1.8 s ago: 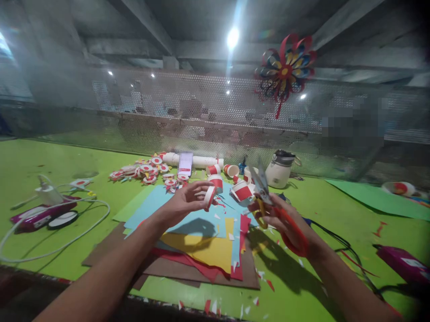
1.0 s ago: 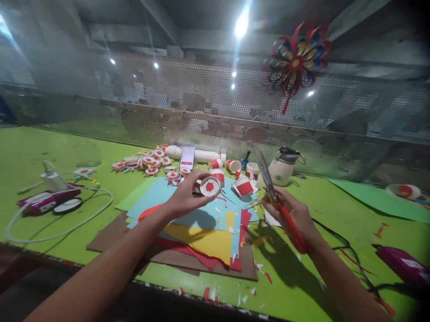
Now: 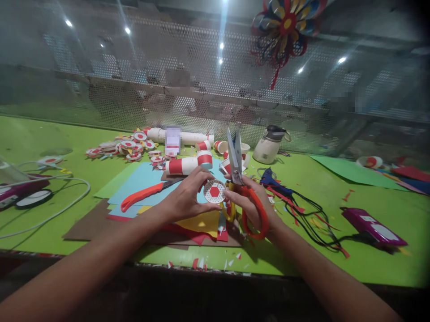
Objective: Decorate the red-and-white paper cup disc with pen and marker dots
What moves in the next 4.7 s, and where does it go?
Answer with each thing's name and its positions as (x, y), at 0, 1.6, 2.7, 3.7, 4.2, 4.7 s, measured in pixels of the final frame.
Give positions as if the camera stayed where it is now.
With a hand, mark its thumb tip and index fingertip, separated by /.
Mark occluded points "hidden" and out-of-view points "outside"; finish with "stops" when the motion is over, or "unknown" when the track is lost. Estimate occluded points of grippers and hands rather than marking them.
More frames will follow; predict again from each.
red-and-white paper cup disc: (214, 191) (214, 189) (182, 153) (180, 154) (178, 155) (175, 151)
large scissors with red and yellow handles: (240, 188) (247, 184) (238, 205) stops
left hand: (221, 206)/(217, 183) (211, 201)/(219, 178) (185, 166)/(179, 144) unknown
right hand: (223, 192)/(226, 186) (232, 185)/(231, 178) (224, 210)/(225, 198) (225, 215)/(221, 198) (225, 215)/(223, 199) (234, 211)/(222, 201)

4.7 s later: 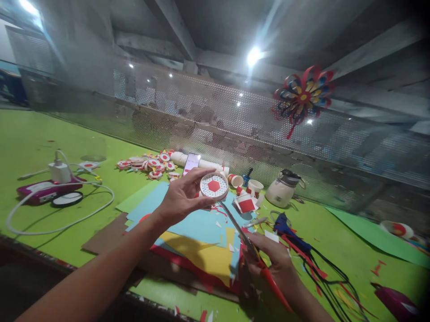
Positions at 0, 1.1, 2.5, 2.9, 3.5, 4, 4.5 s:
red-and-white paper cup disc: (214, 186) (237, 232) (213, 186) (216, 187) (214, 185) (216, 189) (218, 190)
large scissors with red and yellow handles: (255, 253) (266, 232) (258, 247) (254, 250) (253, 250) (255, 251) (254, 255)
left hand: (217, 203)/(216, 171) (233, 246)/(240, 221) (214, 194)/(212, 177) (217, 195)/(215, 180) (218, 199)/(215, 174) (218, 207)/(218, 174) (219, 207)/(220, 174)
right hand: (250, 257)/(240, 242) (251, 232)/(248, 222) (246, 256)/(245, 248) (242, 255)/(242, 250) (242, 257)/(242, 241) (246, 252)/(242, 241) (244, 252)/(241, 242)

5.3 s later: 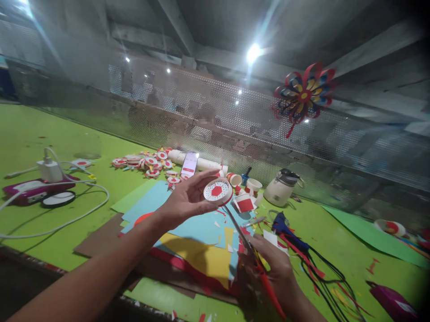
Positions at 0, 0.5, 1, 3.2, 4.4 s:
left hand: (217, 209)/(219, 171) (218, 209)/(220, 171) (220, 223)/(225, 170) (222, 211)/(221, 169) (223, 204)/(220, 173)

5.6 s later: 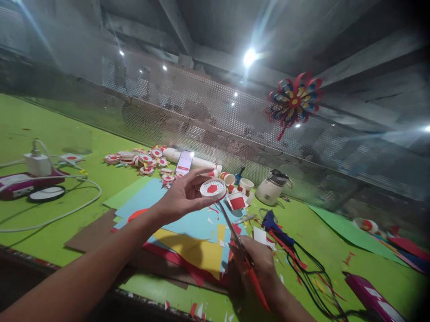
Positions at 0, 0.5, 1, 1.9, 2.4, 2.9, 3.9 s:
left hand: (217, 202)/(217, 171) (209, 206)/(217, 172) (215, 204)/(212, 176) (212, 198)/(211, 169) (209, 194)/(209, 164) (208, 203)/(215, 167) (207, 204)/(213, 169)
right hand: (236, 247)/(232, 254) (235, 247)/(231, 254) (236, 246)/(228, 244) unknown

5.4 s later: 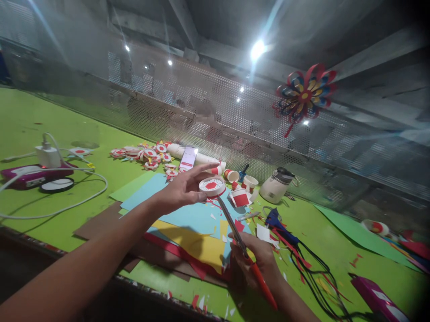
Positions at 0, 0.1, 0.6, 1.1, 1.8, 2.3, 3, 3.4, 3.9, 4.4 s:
left hand: (210, 198)/(218, 166) (210, 198)/(218, 166) (210, 198)/(218, 166) (210, 198)/(218, 166) (210, 194)/(217, 165) (211, 196)/(219, 166) (211, 197)/(218, 167) (211, 197)/(219, 167) (211, 195)/(217, 167) (206, 201)/(217, 174)

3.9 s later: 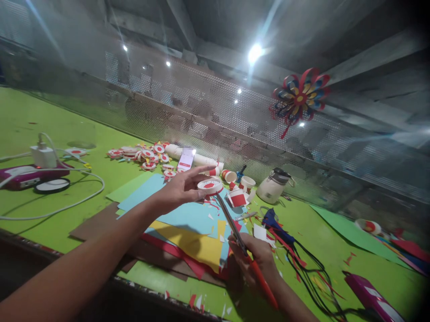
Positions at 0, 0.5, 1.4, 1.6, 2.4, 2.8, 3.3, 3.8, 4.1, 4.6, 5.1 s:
left hand: (209, 195)/(215, 167) (204, 200)/(215, 175) (198, 210)/(212, 180) (203, 206)/(212, 178) (214, 210)/(221, 178) (214, 209)/(220, 180) (215, 207)/(220, 177) (214, 205)/(220, 177) (212, 204)/(219, 181) (205, 193)/(215, 186) (203, 182)/(214, 188)
right hand: (233, 242)/(230, 251) (235, 241)/(233, 251) (236, 245)/(229, 246) (235, 244)/(228, 238) (236, 239)/(230, 240) (236, 240)/(229, 242) (236, 240)/(229, 244) (237, 242)/(229, 243) (233, 247)/(227, 248) (238, 252)/(227, 248) (236, 262)/(229, 263)

